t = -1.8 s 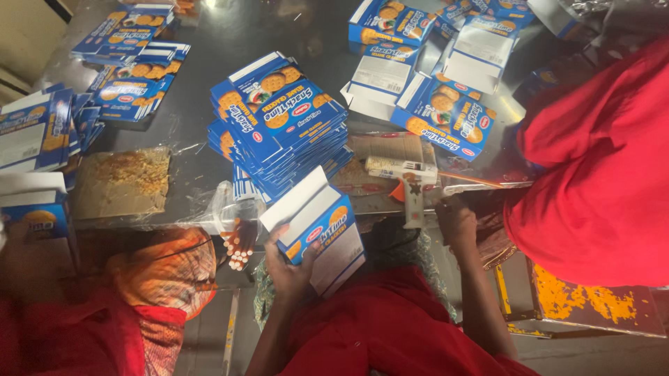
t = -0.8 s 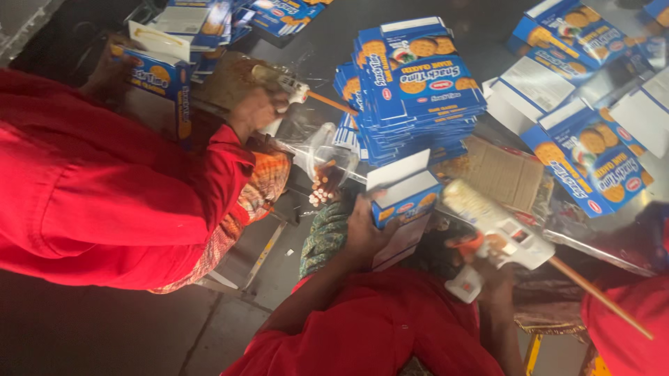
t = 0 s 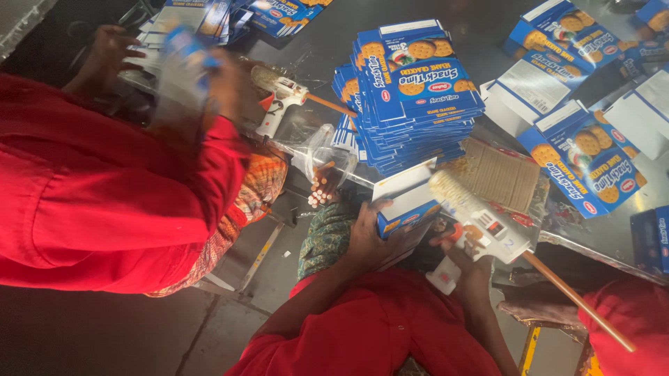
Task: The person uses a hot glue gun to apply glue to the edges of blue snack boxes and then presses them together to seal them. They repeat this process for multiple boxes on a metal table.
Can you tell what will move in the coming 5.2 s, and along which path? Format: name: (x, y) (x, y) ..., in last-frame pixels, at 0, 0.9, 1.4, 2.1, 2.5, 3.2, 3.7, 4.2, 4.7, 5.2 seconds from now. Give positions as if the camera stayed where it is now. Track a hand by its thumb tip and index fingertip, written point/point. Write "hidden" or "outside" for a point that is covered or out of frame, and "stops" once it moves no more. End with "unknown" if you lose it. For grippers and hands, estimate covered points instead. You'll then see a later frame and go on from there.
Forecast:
white hot glue gun: (481, 228) (518, 207) (524, 189) stops
blue snack box: (408, 212) (411, 217) (419, 216) (422, 228) (501, 192) outside stops
blue snack box: (416, 73) (416, 73) (416, 73) (416, 73) (416, 73) (410, 64) (443, 183) (414, 169) (397, 181) (425, 208)
left hand: (406, 229)/(389, 202) (399, 227)/(387, 202) (412, 239)/(400, 213) (410, 254)/(422, 240) (373, 202)/(371, 186) (386, 128)/(394, 113) (337, 183)/(317, 178) (389, 209)/(383, 200) (369, 175)/(353, 154) (398, 199)/(399, 181)
right hand: (446, 245)/(449, 231) (500, 220)/(520, 231) (440, 212)/(438, 190) (443, 234)/(441, 222) (563, 209)/(555, 186) (506, 207)/(495, 200) (464, 208)/(517, 186) (451, 209)/(468, 191) (418, 229)/(417, 213) (437, 212)/(437, 194)

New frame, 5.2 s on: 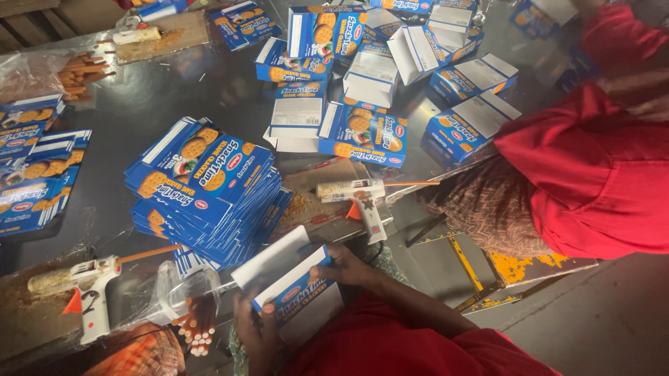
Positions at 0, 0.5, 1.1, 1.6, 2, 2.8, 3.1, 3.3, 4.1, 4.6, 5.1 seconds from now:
white hot glue gun: (360, 196) (360, 196) (357, 194) (368, 199) (357, 254) (343, 259) (338, 276) (345, 251) (362, 206) stops
blue snack box: (295, 287) (305, 281) (288, 280) (288, 279) (279, 297) (277, 301) (273, 296) (278, 298) (298, 308) (317, 304) hidden
left hand: (267, 300)/(259, 281) (300, 294)/(283, 277) (282, 294)/(257, 286) (298, 289)/(263, 284) (295, 299)/(262, 293) (303, 309)/(266, 299) (302, 309)/(266, 299) (298, 308)/(266, 299) (283, 318)/(252, 323) (286, 304)/(290, 283) (250, 232)/(215, 205)
right hand: (316, 270)/(306, 254) (325, 258)/(324, 250) (375, 228)/(378, 216) (367, 221)/(358, 216) (357, 288)/(348, 270) (337, 293)/(332, 282) (340, 314)/(339, 302) (342, 283)/(340, 268) (337, 269)/(323, 229) (324, 283)/(311, 271) (381, 199)/(371, 197)

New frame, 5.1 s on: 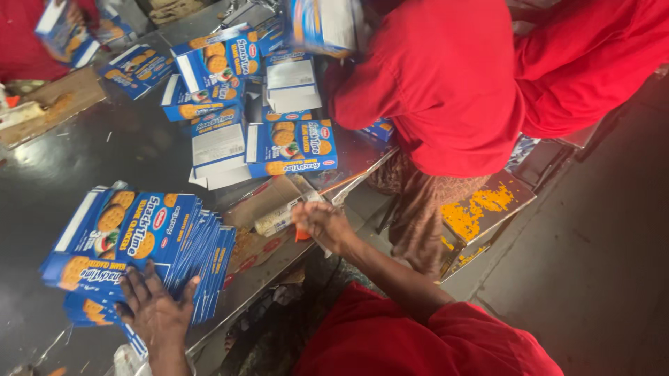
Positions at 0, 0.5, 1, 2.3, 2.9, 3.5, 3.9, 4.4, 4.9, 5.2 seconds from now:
white hot glue gun: (296, 214) (296, 214) (296, 214) (296, 214) (298, 214) (304, 210) (310, 258) (301, 271) (301, 282) (305, 245)
blue snack box: (123, 235) (151, 311) (206, 307) (264, 318) (236, 329) (233, 329) (222, 344) (223, 346) (214, 351) (221, 348)
left hand: (191, 279)/(144, 266) (178, 340)/(145, 332) (232, 321)/(223, 313) (242, 334)/(237, 324) (243, 339)/(215, 342) (256, 327)/(219, 332) (259, 332)/(222, 338) (265, 333)/(228, 335) (264, 338)/(225, 338) (263, 338)/(227, 337)
right hand: (309, 203)/(300, 204) (289, 264)/(293, 229) (283, 272)/(278, 250) (280, 280)/(273, 279) (317, 247)/(320, 220) (323, 245)/(304, 227) (321, 295)/(307, 281) (306, 311)/(296, 297) (312, 320)/(303, 308) (309, 281)/(305, 268)

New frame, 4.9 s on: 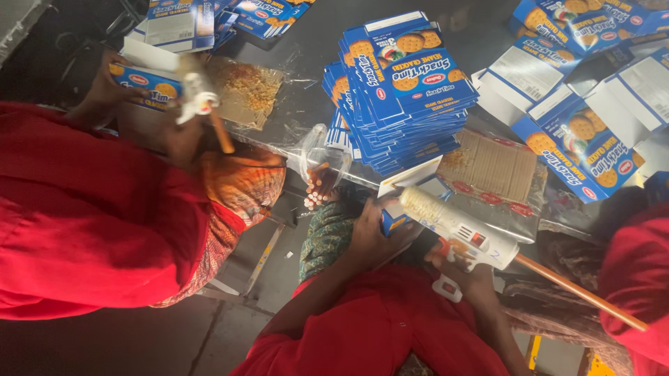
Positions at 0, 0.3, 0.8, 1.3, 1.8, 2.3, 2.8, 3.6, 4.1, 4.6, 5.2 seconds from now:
white hot glue gun: (462, 233) (495, 216) (508, 194) (511, 190) (511, 190) (511, 190) (511, 190) (511, 190) (511, 190) (511, 190) (516, 185)
blue snack box: (411, 204) (415, 207) (415, 210) (427, 231) (507, 173) (620, 149) outside stops
blue snack box: (408, 68) (408, 68) (408, 68) (408, 68) (408, 68) (413, 67) (455, 141) (423, 167) (414, 197) (424, 215) (421, 196)
left hand: (412, 231)/(393, 199) (408, 230)/(394, 199) (404, 228)/(390, 208) (401, 230)/(409, 221) (378, 185)/(373, 169) (390, 128)/(402, 107) (367, 176)/(369, 174) (402, 196)/(387, 179) (374, 185)/(358, 161) (398, 194)/(401, 188) (404, 202)/(396, 186)
right hand: (437, 262)/(440, 247) (463, 239)/(470, 227) (508, 208)/(526, 210) (441, 230)/(437, 214) (563, 205)/(557, 189) (545, 217)/(542, 203) (468, 218)/(517, 192) (433, 217)/(438, 199) (441, 212)/(456, 179) (451, 199)/(445, 198) (513, 215)/(525, 204)

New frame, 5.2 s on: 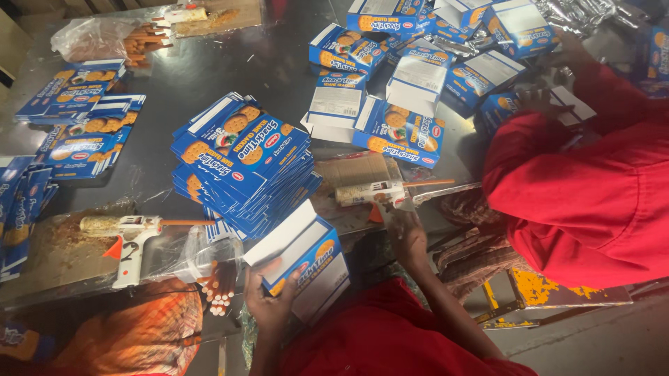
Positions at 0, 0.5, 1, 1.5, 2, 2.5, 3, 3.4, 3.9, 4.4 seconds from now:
white hot glue gun: (378, 197) (375, 208) (373, 247) (358, 246) (354, 264) (376, 218) (370, 217) stops
blue snack box: (301, 263) (301, 271) (285, 280) (285, 280) (283, 276) (290, 285) (310, 279) (314, 290) (320, 285) hidden
blue snack box: (240, 143) (240, 143) (240, 143) (240, 143) (240, 143) (240, 143) (240, 143) (240, 143) (240, 143) (239, 158)
left hand: (295, 273)/(279, 264) (309, 280)/(281, 265) (308, 284)/(279, 271) (313, 287)/(283, 274) (312, 288)/(282, 275) (308, 290)/(280, 277) (316, 295)/(296, 281) (314, 297)/(293, 297) (297, 288)/(297, 273) (254, 215)/(256, 188)
right hand: (391, 222)/(392, 208) (388, 218)/(377, 210) (370, 283)/(363, 264) (350, 280)/(349, 264) (353, 297)/(350, 284) (367, 231)/(368, 219) (351, 238)/(344, 219) (342, 258)/(332, 240) (351, 252)/(343, 238) (392, 207)/(381, 202)

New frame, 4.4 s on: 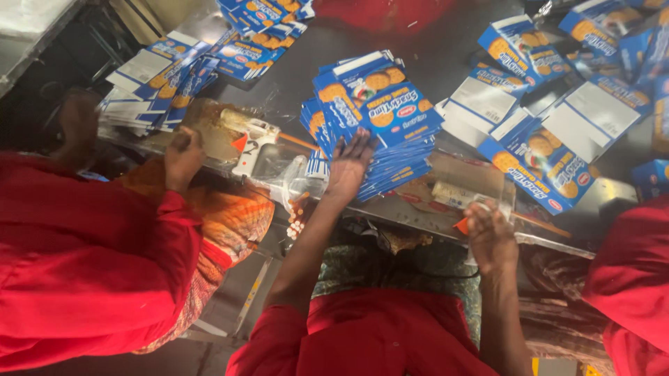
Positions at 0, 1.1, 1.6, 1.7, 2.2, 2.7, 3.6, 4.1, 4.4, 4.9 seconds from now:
white hot glue gun: (473, 205) (473, 205) hidden hidden hidden (448, 176) (471, 201) (445, 229) (431, 226) (433, 228)
blue snack box: (377, 102) (393, 199) (393, 222) (386, 224) (401, 228) (369, 218) (378, 204) (389, 208) stops
left hand: (364, 160)/(378, 136) (368, 218)/(338, 196) (362, 223)/(347, 190) (360, 223)/(358, 199) (387, 243)/(379, 219) (358, 221)/(340, 206) (372, 216)/(351, 197) (393, 226)/(375, 205) stops
right hand: (500, 215)/(488, 205) (395, 252)/(398, 233) (402, 259)/(398, 247) (402, 259)/(399, 246) (437, 226)/(432, 207) (433, 215)/(459, 201) (439, 239)/(437, 216) (422, 263)/(424, 248) (414, 259)/(420, 250) (416, 260)/(419, 245)

